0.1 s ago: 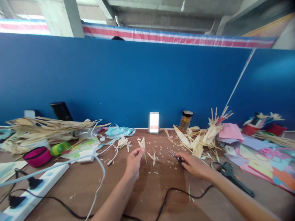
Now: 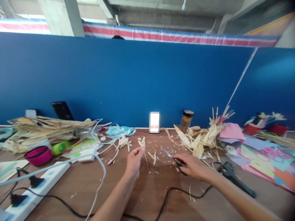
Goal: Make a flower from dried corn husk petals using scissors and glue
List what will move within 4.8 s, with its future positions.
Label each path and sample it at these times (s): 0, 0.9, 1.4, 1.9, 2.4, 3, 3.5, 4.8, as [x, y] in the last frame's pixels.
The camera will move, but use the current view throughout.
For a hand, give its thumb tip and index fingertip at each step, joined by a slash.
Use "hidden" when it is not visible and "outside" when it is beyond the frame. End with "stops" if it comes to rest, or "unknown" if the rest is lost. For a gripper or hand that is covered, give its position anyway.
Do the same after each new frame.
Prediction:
black-handled scissors: [174, 159] [156, 160] [157, 160] [157, 160] [158, 160] [155, 160] [156, 160] hidden
right hand: [179, 167]/[174, 158] [160, 170]/[161, 164] [161, 169]/[161, 164] [165, 164]/[163, 164] [163, 171]/[163, 162] [160, 167]/[161, 164] [163, 165]/[161, 163] [170, 160]/[169, 159]

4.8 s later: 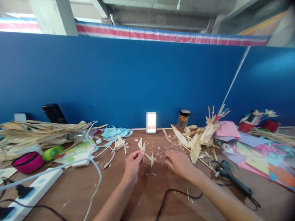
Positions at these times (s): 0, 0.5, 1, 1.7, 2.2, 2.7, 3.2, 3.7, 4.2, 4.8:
corn husk flower: [142, 146] [144, 149] [150, 154] [154, 157] stops
thin corn husk petal: [148, 157] [148, 157] [156, 157] [149, 155] stops
left hand: [145, 152]/[145, 153] [146, 153]/[146, 154] [151, 157]/[152, 159] [157, 161]/[156, 168] [157, 161]/[155, 167] [156, 161]/[158, 165] [156, 161]/[156, 166] [156, 161]/[154, 167] [158, 162]/[156, 168] [154, 159]/[155, 163]
right hand: [167, 161]/[167, 159] [162, 166]/[159, 167] [159, 157]/[156, 159] [156, 159]/[157, 163] [156, 158]/[157, 161] [156, 158]/[157, 162] [156, 158]/[157, 163] [155, 159]/[156, 163] [156, 157]/[158, 163] [156, 157]/[155, 160]

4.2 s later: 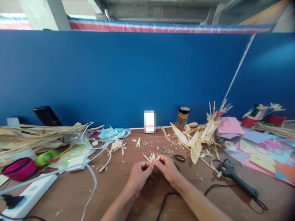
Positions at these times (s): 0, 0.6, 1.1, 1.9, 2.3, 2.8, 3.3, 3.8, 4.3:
corn husk flower: [152, 158] [152, 158] [151, 157] [152, 157] [151, 157] [150, 158] [144, 152] stops
thin corn husk petal: [146, 157] [146, 157] [146, 157] [145, 157] [145, 157] [146, 156] [155, 162] [158, 164] [158, 164]
left hand: [156, 165]/[154, 171] [152, 161]/[152, 165] [152, 162]/[152, 167] [152, 161]/[152, 165] [151, 162]/[152, 164] [152, 162]/[151, 164] [147, 158]/[145, 155] [147, 158]/[146, 157] [149, 160]/[146, 155]
right hand: [154, 159]/[156, 166] [154, 159]/[153, 162] [152, 162]/[154, 163] [152, 162]/[154, 163] [152, 163]/[154, 162] [151, 165]/[153, 163] [160, 165]/[158, 165] [173, 176]/[172, 171] [234, 179]/[238, 174]

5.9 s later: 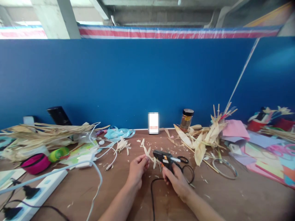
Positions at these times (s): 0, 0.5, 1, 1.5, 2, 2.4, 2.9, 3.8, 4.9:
dark hot glue gun: [165, 160] [165, 162] [164, 162] [164, 162] [165, 162] [164, 162] [164, 162] [168, 160] [227, 169]
right hand: [164, 167]/[162, 166] [165, 166]/[162, 170] [165, 167]/[162, 172] [164, 167]/[162, 173] [164, 168]/[164, 177] [164, 168]/[164, 178] [164, 168]/[164, 177] [168, 167]/[167, 177] [187, 169]/[185, 170]

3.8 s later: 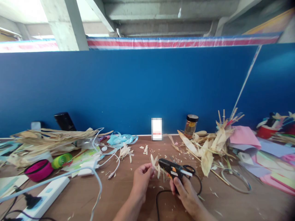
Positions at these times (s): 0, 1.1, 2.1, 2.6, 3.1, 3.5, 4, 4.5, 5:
corn husk flower: [154, 161] [149, 157] [153, 161] [158, 164] [156, 164] [156, 164] [155, 163] [157, 164] [158, 165]
dark hot glue gun: [173, 169] [239, 180] stops
thin corn husk petal: hidden [166, 174] [166, 165] [154, 164] [154, 165] [154, 165] [160, 168] [154, 164] [154, 164]
left hand: [155, 166]/[156, 167] [151, 163]/[150, 162] [156, 166]/[156, 165] [159, 168]/[159, 167] [158, 168]/[158, 168] [158, 168]/[157, 168] [157, 167]/[156, 167] [158, 169]/[158, 169] [160, 170]/[160, 169]
right hand: [173, 177]/[172, 188] [194, 180]/[192, 180] [168, 166]/[166, 167] [161, 171]/[163, 173] [160, 176]/[159, 177] [161, 177]/[160, 177] [164, 176]/[163, 176] [162, 173]/[161, 171] [162, 170]/[163, 172]

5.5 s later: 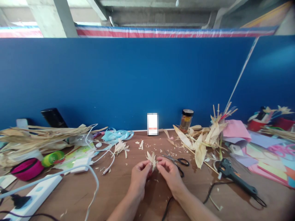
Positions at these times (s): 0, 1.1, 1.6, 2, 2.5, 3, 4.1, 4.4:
left hand: [153, 163]/[153, 162] [153, 163]/[153, 163] [154, 164]/[154, 163] [154, 164]/[154, 164] [156, 166]/[156, 164] [156, 165]/[156, 164] [157, 165]/[158, 166] [157, 165]/[159, 167]

